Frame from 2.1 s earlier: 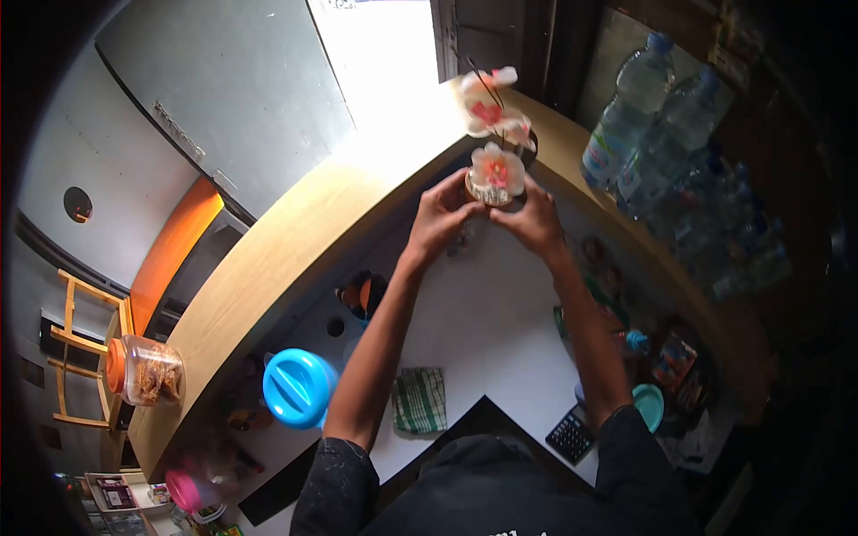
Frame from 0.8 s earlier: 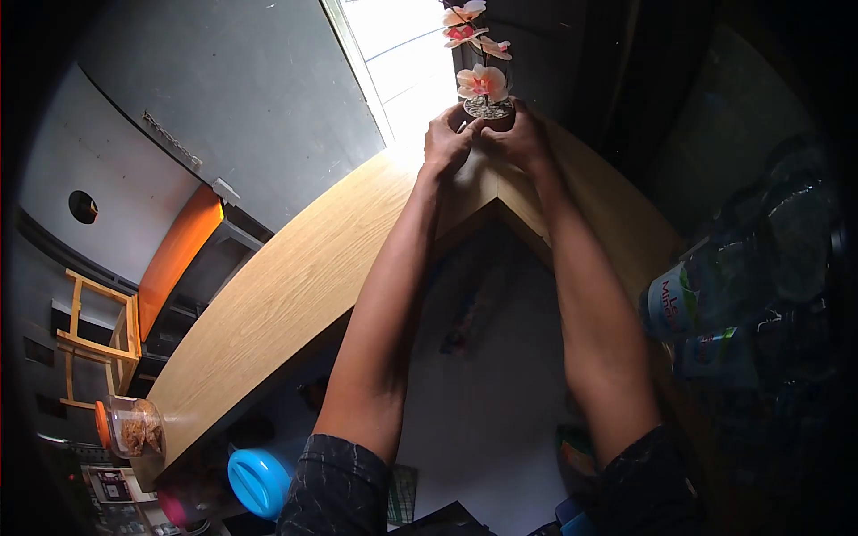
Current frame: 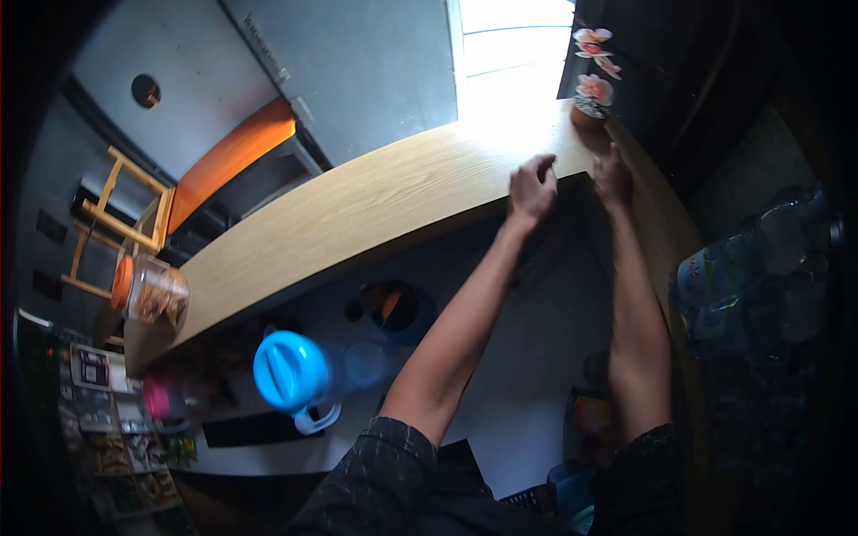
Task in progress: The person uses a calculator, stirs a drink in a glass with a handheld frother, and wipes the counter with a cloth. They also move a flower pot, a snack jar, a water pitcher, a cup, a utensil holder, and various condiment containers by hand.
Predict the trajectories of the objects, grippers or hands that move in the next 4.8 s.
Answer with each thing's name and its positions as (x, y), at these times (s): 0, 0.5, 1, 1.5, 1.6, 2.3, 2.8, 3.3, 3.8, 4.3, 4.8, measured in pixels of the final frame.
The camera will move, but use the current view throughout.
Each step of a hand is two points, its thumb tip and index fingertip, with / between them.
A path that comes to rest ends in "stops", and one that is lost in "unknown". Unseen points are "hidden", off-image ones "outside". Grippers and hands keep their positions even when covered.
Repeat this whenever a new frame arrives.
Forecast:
clear snack jar with orange lid: (150, 291) (150, 291) (150, 291) (150, 291) (150, 291) (149, 293) (151, 289) (136, 356) (218, 427) (257, 425) (262, 425)
left hand: (551, 169)/(552, 157) (403, 451)/(417, 441) (257, 492)/(264, 484) (225, 491)/(229, 481) (211, 483)/(215, 472) (145, 330)/(125, 294) (155, 323)/(120, 290) (146, 404)/(109, 357) (235, 467)/(188, 424) (271, 457)/(229, 419) (297, 456)/(281, 443)
right hand: (595, 157)/(611, 143) (522, 251)/(541, 237) (296, 484)/(296, 476) (250, 478)/(251, 469) (237, 471)/(238, 461) (147, 328)/(144, 267) (151, 322)/(142, 263) (148, 398)/(123, 337) (232, 464)/(220, 409) (265, 458)/(264, 407) (298, 456)/(302, 429)

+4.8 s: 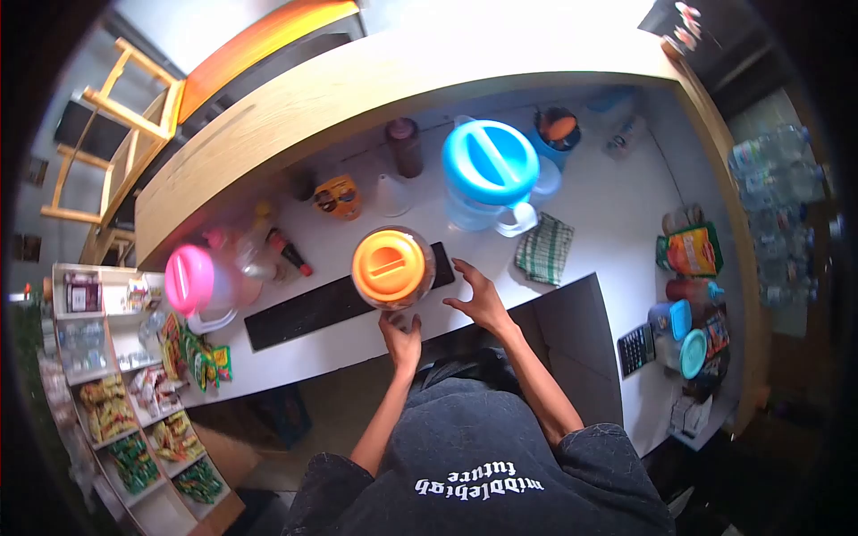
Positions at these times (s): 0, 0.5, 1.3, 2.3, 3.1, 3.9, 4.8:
green checked cloth: (543, 249) (548, 247) (618, 138) (548, 30) (551, 31) (490, 36) (429, 52)
left hand: (417, 317)/(389, 305) (519, 262)/(512, 250) (507, 264)/(503, 261) (423, 403)/(421, 399) (411, 407)/(410, 406) (303, 367)/(314, 376) (302, 366)/(314, 373)
right hand: (446, 301)/(456, 260) (559, 265)/(573, 261) (624, 147)/(613, 136) (529, 32)/(523, 12) (530, 30)/(530, 12) (461, 40)/(465, 17) (401, 66)/(397, 38)

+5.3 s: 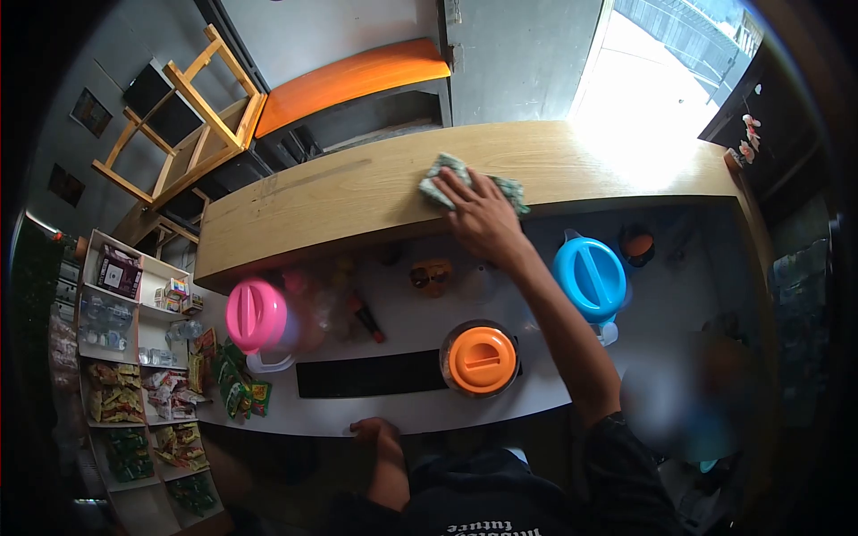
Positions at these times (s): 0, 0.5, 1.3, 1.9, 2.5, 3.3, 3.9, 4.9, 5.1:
green checked cloth: (471, 188) (384, 164) (259, 195) (244, 194) (230, 234) (218, 248) (236, 212) (340, 193) (429, 173)
left hand: (350, 428)/(357, 434) (320, 430)/(328, 430) (319, 432)/(327, 435) (323, 428)/(329, 433) (328, 424)/(333, 430) (325, 429)/(331, 434) stops
right hand: (449, 211)/(440, 176) (361, 183)/(358, 154) (249, 220)/(241, 197) (235, 214)/(227, 194) (228, 258)/(214, 237) (216, 274)/(202, 255) (224, 239)/(219, 222) (321, 222)/(309, 192) (404, 196)/(399, 163)

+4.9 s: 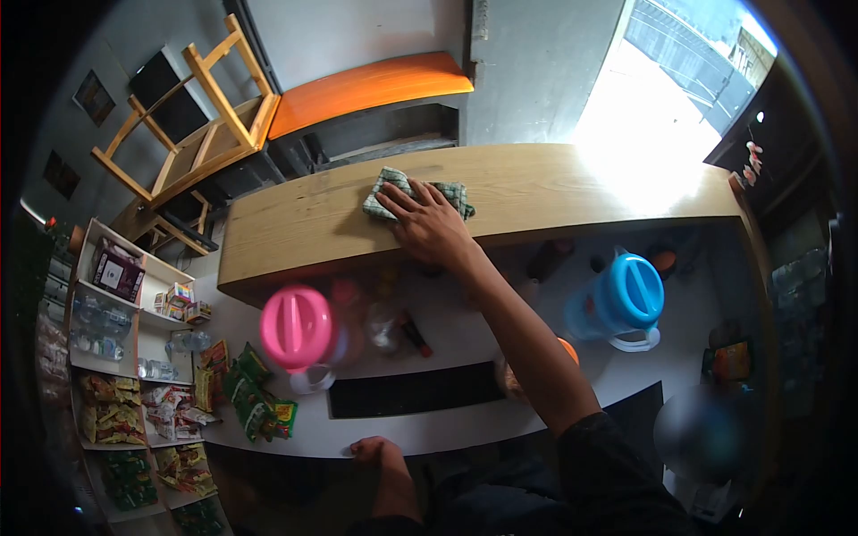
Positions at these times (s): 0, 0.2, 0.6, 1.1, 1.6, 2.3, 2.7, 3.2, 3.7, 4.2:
green checked cloth: (417, 197) (506, 187) (501, 164) (617, 177) (574, 179) (626, 165) (592, 192) (623, 314) (581, 386) (586, 382)
left hand: (347, 446)/(354, 450) (349, 448)/(355, 451) (393, 449)/(390, 453) (392, 451)/(391, 449) (394, 452)/(393, 454) (395, 452)/(396, 449) (388, 449)/(389, 450) (394, 450)/(395, 448) (389, 448)/(391, 447) (410, 445)/(392, 452)
right hand: (393, 226)/(381, 193) (483, 207)/(479, 173) (480, 185)/(473, 154) (603, 185)/(598, 158) (565, 201)/(553, 171) (613, 169)/(610, 144) (579, 208)/(571, 184) (659, 299)/(637, 295) (601, 375)/(597, 370) (590, 384)/(601, 366)

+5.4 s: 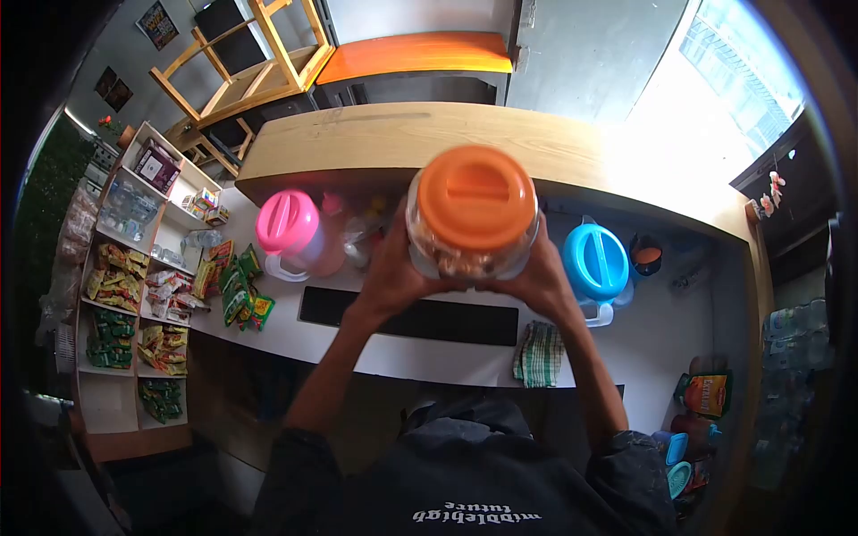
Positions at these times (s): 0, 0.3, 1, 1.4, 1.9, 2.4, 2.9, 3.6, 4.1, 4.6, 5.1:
clear snack jar with orange lid: (472, 214) (461, 112) (458, 96) stops
water pitcher with blue lid: (594, 265) (594, 265) (594, 265) (594, 265) (594, 265) (594, 265) (585, 270) (583, 296) (644, 330) (688, 380) (692, 405)
left hand: (465, 286)/(426, 192) (450, 168)/(418, 91) (448, 134)/(423, 78) (440, 147)/(414, 121) (516, 356)/(519, 333) (542, 341)/(530, 306) (569, 305)/(573, 230) (579, 336)/(580, 258) (644, 375)/(650, 293) (680, 406)/(701, 343) (684, 424)/(714, 374)
right hand: (478, 283)/(518, 199) (472, 167)/(506, 97) (461, 138)/(491, 91) (470, 157)/(505, 123) (539, 359)/(549, 331) (600, 348)/(616, 329) (608, 303)/(616, 291) (605, 329)/(612, 316) (672, 372)/(672, 354) (697, 416)/(701, 407) (695, 436)/(697, 433)

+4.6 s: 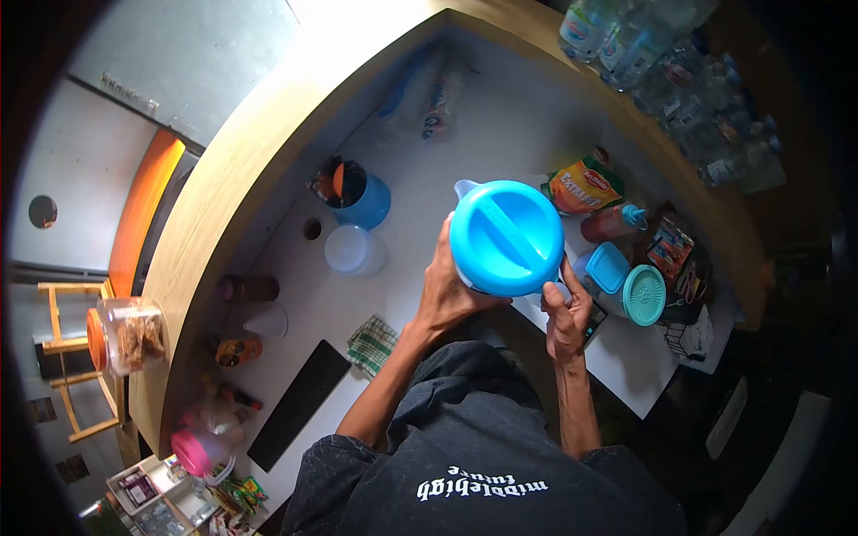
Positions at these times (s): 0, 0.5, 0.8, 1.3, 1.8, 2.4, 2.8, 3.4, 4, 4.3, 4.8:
water pitcher with blue lid: (505, 241) (563, 233) stops
translucent plastic cup: (353, 251) (353, 251) (353, 251) (353, 251) (353, 251) (354, 248) (434, 183) (485, 109) (488, 108) (483, 117) (483, 117)
left hand: (508, 299)/(454, 210) (559, 281)/(540, 190) (562, 281)/(543, 191) (524, 282)/(500, 215) (354, 298)/(322, 284) (363, 275)/(327, 244) (436, 212)/(410, 170) (480, 126)/(470, 92) (481, 126)/(460, 103) (430, 209)/(427, 202) (343, 224)/(312, 205)
right hand: (547, 287)/(558, 251) (594, 275)/(604, 254) (596, 273)/(606, 252) (597, 275)/(612, 262) (394, 282)/(397, 239) (355, 279)/(367, 226) (425, 212)/(458, 166) (473, 125)/(510, 103) (480, 127)/(513, 111) (448, 168)/(462, 146) (362, 218)/(365, 169)

